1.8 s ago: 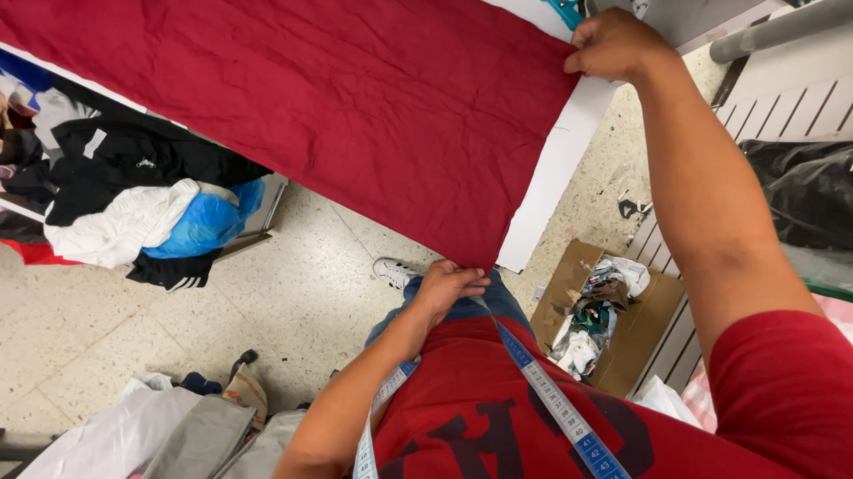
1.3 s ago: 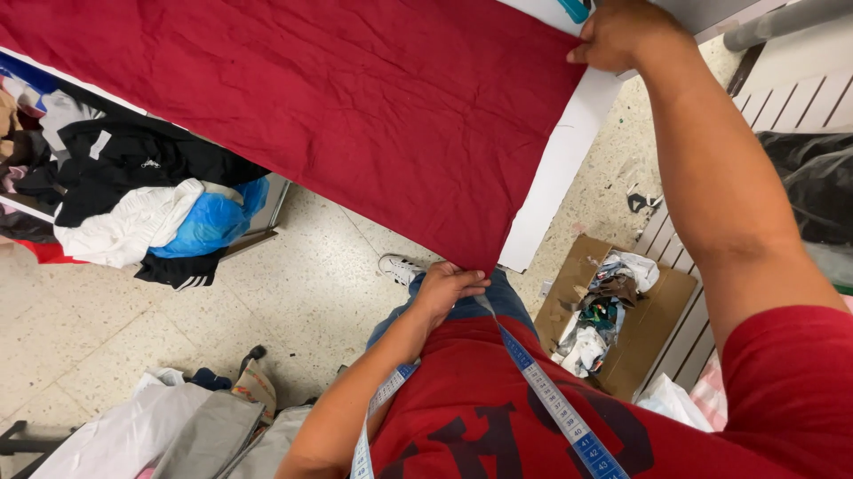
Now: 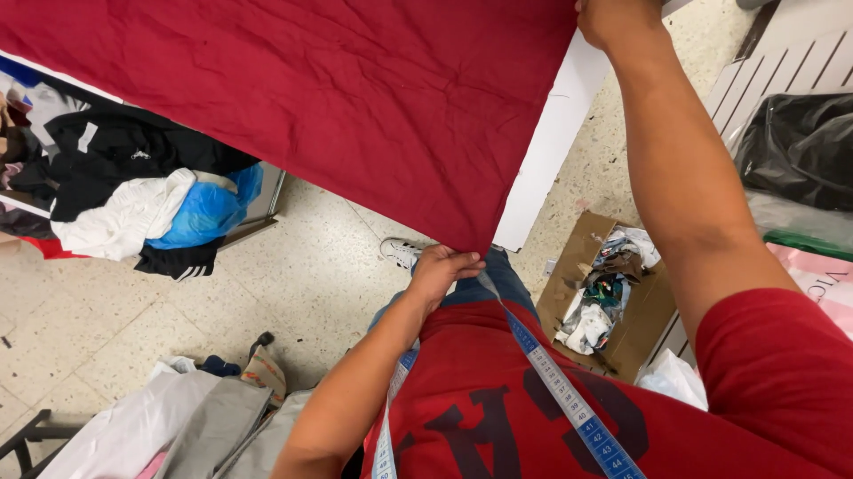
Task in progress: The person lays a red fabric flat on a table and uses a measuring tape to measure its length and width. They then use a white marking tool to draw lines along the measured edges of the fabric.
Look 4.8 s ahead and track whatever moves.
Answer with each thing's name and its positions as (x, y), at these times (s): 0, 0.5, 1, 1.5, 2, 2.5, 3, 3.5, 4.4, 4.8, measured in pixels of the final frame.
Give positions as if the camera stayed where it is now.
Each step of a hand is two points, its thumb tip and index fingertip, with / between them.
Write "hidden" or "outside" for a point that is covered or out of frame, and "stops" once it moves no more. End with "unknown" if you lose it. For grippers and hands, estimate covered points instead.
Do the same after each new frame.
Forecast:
red fabric garment: (346, 82) (340, 81) (348, 80) (287, 21) (309, 7) outside (263, 5) (274, 7) (302, 39) (298, 33)
left hand: (479, 258)/(478, 246) (480, 255)/(480, 246) (497, 251)/(495, 256) (477, 202)/(484, 206) outside outside outside outside outside outside
right hand: (585, 15)/(570, 22) (570, 22)/(589, 4) (563, 23)/(577, 0) (484, 124)/(516, 64) (505, 61)/(550, 6) (503, 50)/outside (502, 48)/outside (502, 52)/outside (510, 65)/(562, 7) (511, 67)/(563, 9)

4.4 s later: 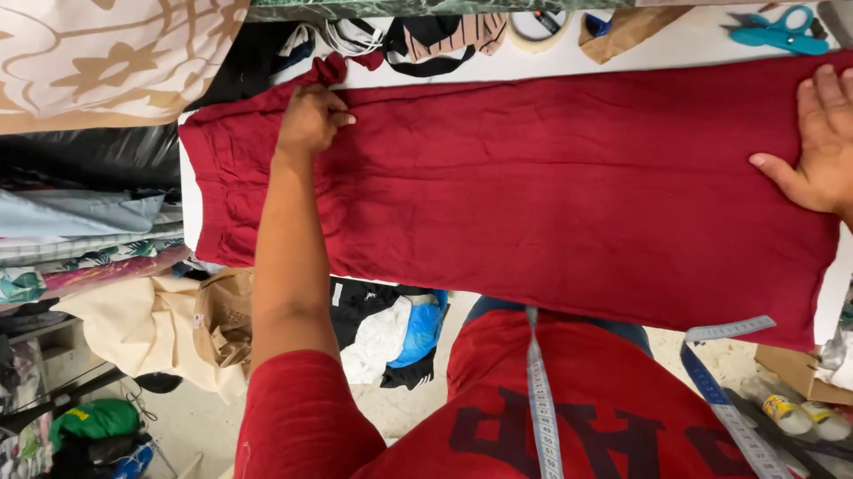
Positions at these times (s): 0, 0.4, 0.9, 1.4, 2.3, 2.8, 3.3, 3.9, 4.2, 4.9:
red fabric garment: (500, 184) (502, 184) (499, 178) (498, 179) (488, 185) (490, 184) (487, 169) (496, 181) (512, 185) (508, 181)
left hand: (352, 116)/(346, 107) (345, 100)/(337, 73) (346, 81)/(344, 81) (421, 94)/(413, 79) (262, 194)/(237, 182) (279, 142)/(263, 123) (309, 85)/(301, 80) (314, 127)/(296, 95) (363, 108)/(357, 88) (340, 95)/(332, 89)
right hand: (753, 158)/(805, 84) (754, 158)/(805, 83) (754, 158)/(806, 85) (747, 159)/(798, 83) (739, 177)/(798, 119) unknown

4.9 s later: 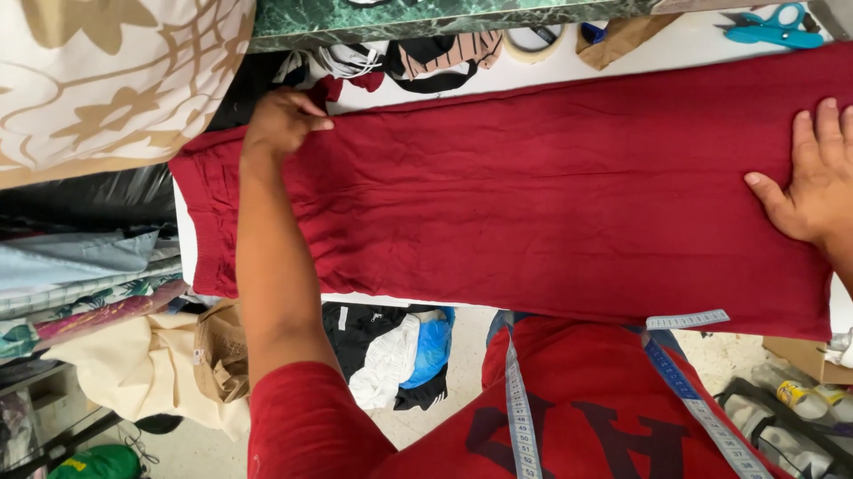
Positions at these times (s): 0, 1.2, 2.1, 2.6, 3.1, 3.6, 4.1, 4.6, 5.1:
red fabric garment: (507, 197) (498, 200) (506, 197) (531, 167) (582, 163) (608, 179) (706, 177) (674, 175) (627, 217)
left hand: (333, 124)/(324, 119) (402, 111)/(409, 100) (568, 96)/(561, 78) (718, 100)/(736, 65) (819, 56)/(813, 44) (831, 55)/(827, 54) outside (819, 338)/(818, 321) (815, 340)/(826, 337)
right hand: (751, 176)/(803, 114) (739, 176)/(791, 116) (747, 175)/(800, 111) (753, 157)/(811, 100) (829, 161)/outside outside outside (810, 160)/(814, 135) (808, 153)/(812, 119)

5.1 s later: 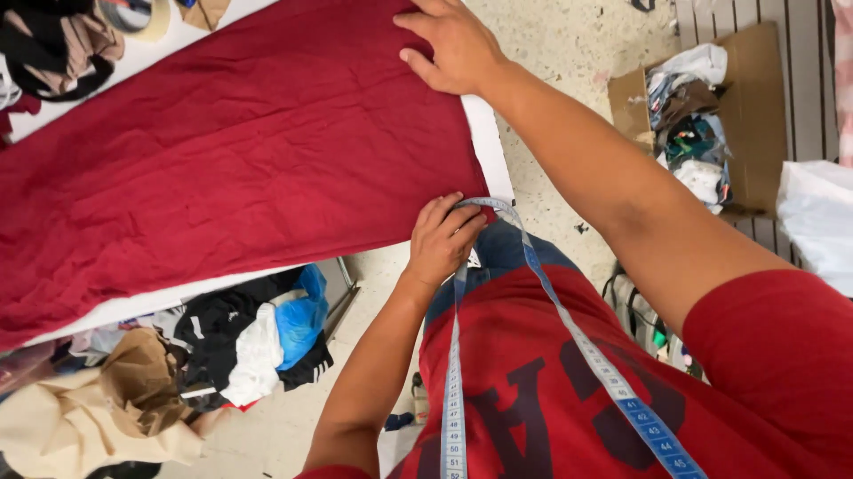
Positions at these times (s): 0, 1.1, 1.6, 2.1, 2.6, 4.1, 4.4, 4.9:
red fabric garment: (233, 166) (227, 195) (249, 179) (272, 194) (279, 202) (203, 158) (211, 142) (214, 151)
left hand: (481, 221)/(483, 217) (281, 265)/(272, 246) (357, 238)/(354, 226) (396, 224)/(394, 218) (415, 225)/(416, 220) (472, 173)/(456, 139) (488, 184)/(460, 150) (491, 178)/(463, 145)
right hand: (404, 52)/(394, 18) (392, 139)/(372, 78) (517, 198)/(486, 185) (502, 184)/(491, 183) (508, 192)/(499, 196) (415, 49)/(391, 27) (409, 72)/(388, 19) (411, 72)/outside

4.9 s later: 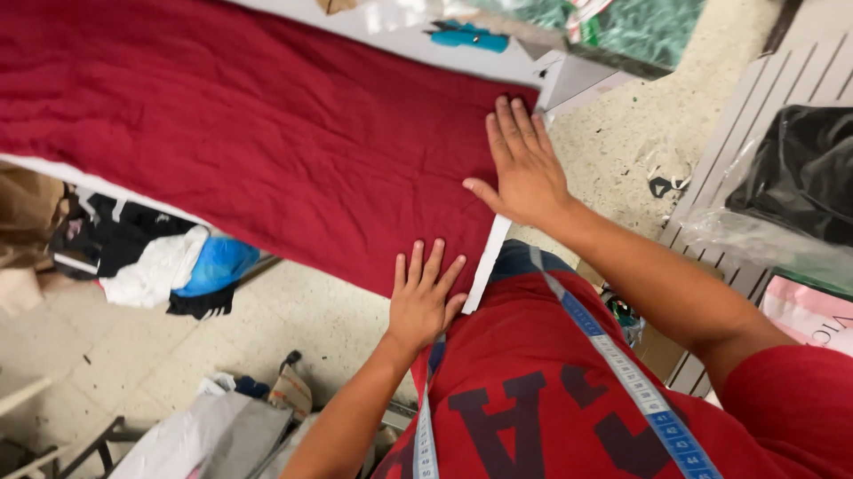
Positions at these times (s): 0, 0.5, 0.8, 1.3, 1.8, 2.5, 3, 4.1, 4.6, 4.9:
red fabric garment: (260, 133) (293, 181) (297, 186) (289, 189) (292, 207) (291, 212) (284, 193) (188, 170) stops
left hand: (468, 296)/(464, 257) (442, 325)/(445, 298) (443, 319)/(458, 304) (436, 313)/(443, 299) (436, 306)/(438, 299) (431, 312)/(441, 304) (443, 322)/(456, 311) (324, 411)/(365, 383) unknown
right hand: (463, 185)/(488, 117) (443, 188)/(477, 129) (438, 196)/(474, 122) (456, 303)/(453, 295) (460, 318)/(458, 318) (457, 327)/(452, 314) (463, 321)/(460, 317) (428, 333)/(422, 316) (418, 39)/(430, 1) (410, 8)/outside

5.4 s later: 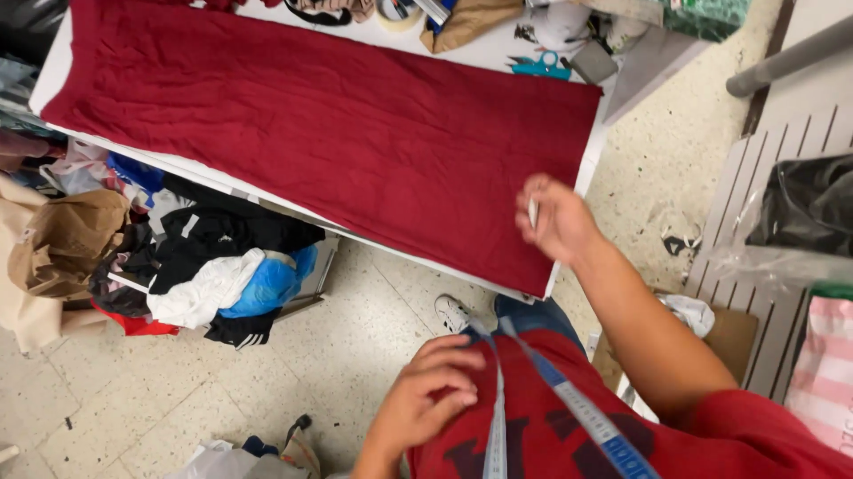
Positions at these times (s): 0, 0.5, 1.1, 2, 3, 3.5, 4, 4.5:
red fabric garment: (333, 133) (333, 133) (333, 133) (333, 133) (333, 133) (366, 123) (382, 120) (377, 120)
blue and white measuring tape: (497, 419) (293, 371) (519, 393) (608, 331) (604, 305) (583, 279) (576, 280) (575, 284)
white marking pencil: (533, 212) hidden hidden hidden (651, 168) (628, 167) (609, 167) (601, 191)
left hand: (475, 398)/(474, 393) (162, 430)/(213, 413) (481, 316)/(472, 309) (584, 269)/(572, 262) (612, 170)/(592, 129) (583, 133)/(584, 115) (589, 126)/(591, 128) (584, 121)/(584, 123)

